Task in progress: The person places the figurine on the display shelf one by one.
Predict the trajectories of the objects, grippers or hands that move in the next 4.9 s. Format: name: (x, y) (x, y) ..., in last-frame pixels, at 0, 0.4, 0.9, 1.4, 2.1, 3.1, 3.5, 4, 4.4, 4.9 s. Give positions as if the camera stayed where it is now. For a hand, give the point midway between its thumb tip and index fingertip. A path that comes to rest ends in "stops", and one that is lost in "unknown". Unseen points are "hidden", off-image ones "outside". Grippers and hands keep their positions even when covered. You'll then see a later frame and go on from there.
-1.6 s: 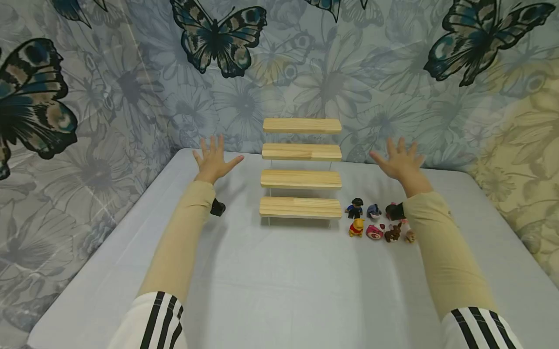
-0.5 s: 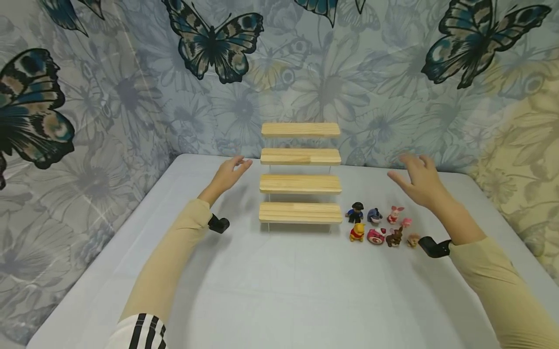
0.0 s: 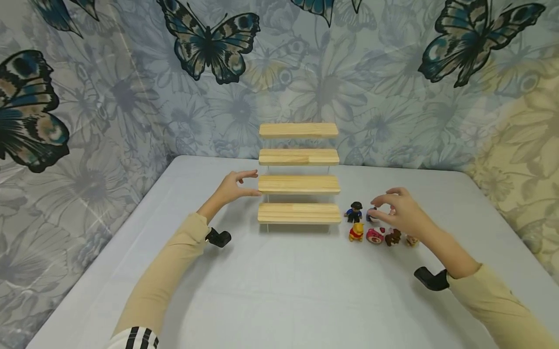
yellow Winnie the Pooh figurine: (356, 233) (356, 233) (356, 232) (356, 232) (352, 221) (351, 186) (348, 176) (331, 159) (313, 146) (299, 135)
right hand: (379, 207) (368, 222) (367, 231) (367, 230) (364, 218) (362, 179) (359, 168) (340, 149) (322, 136) (306, 125)

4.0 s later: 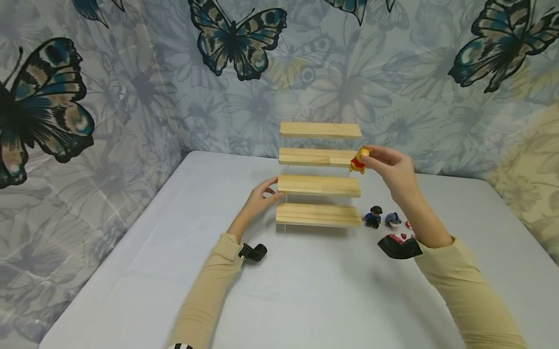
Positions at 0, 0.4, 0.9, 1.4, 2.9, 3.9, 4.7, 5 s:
yellow Winnie the Pooh figurine: (359, 161) (341, 148) (326, 136) (302, 125) (292, 121) stops
right hand: (369, 152) (352, 137) (334, 125) (311, 115) (337, 121) (404, 178) (410, 219) (404, 225)

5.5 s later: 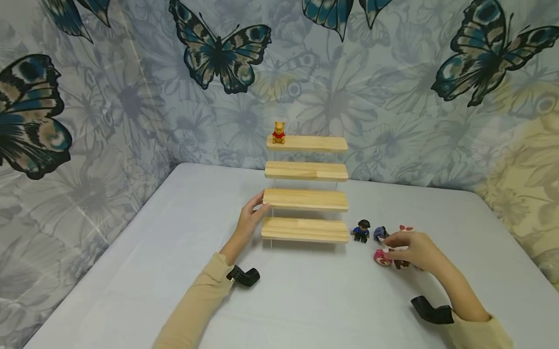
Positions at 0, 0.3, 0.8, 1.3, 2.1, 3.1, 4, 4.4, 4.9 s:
pink Lotso bear cake figurine: (383, 257) (383, 256) (383, 256) (384, 255) (385, 244) (392, 213) (358, 184) (346, 169) (335, 152)
right hand: (392, 250) (392, 253) (392, 253) (392, 252) (396, 240) (402, 208) (372, 178) (359, 164) (347, 146)

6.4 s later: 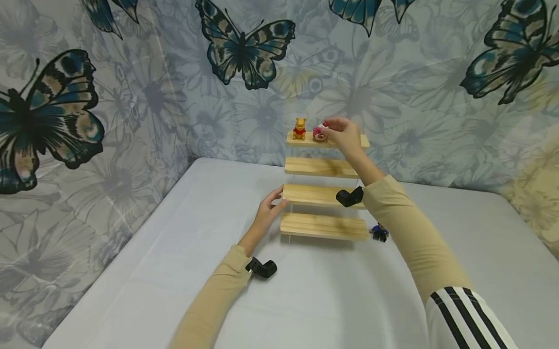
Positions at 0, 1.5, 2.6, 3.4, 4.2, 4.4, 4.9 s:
right hand: (331, 125) (360, 128) (426, 174) (432, 228) (436, 255) stops

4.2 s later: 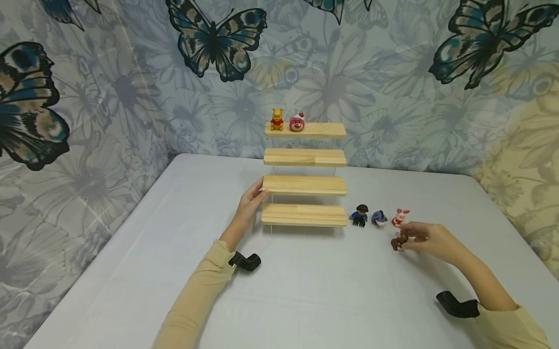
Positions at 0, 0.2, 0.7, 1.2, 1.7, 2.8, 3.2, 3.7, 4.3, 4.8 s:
brown reindeer figurine: (400, 241) (400, 241) (400, 241) (399, 234) (390, 210) (364, 167) (353, 152) (341, 134) (324, 124) (319, 122)
right hand: (409, 237) (409, 238) (409, 238) (407, 229) (405, 206) (382, 162) (366, 146) (353, 128) (336, 113) (330, 113)

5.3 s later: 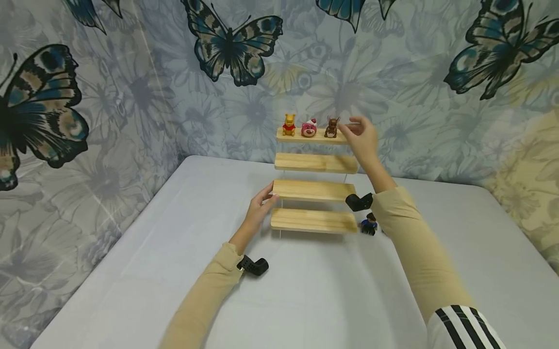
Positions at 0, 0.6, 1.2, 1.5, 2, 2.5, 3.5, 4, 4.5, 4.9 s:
small tan animal figurine: (436, 255) (436, 255) (436, 255) (436, 255) (436, 255) (435, 253) (434, 249) (434, 226) (421, 201) (409, 185)
right hand: (352, 120) (395, 139) (425, 190) (441, 223) (445, 247) (443, 251) (444, 247) (445, 227) (436, 201) (420, 182)

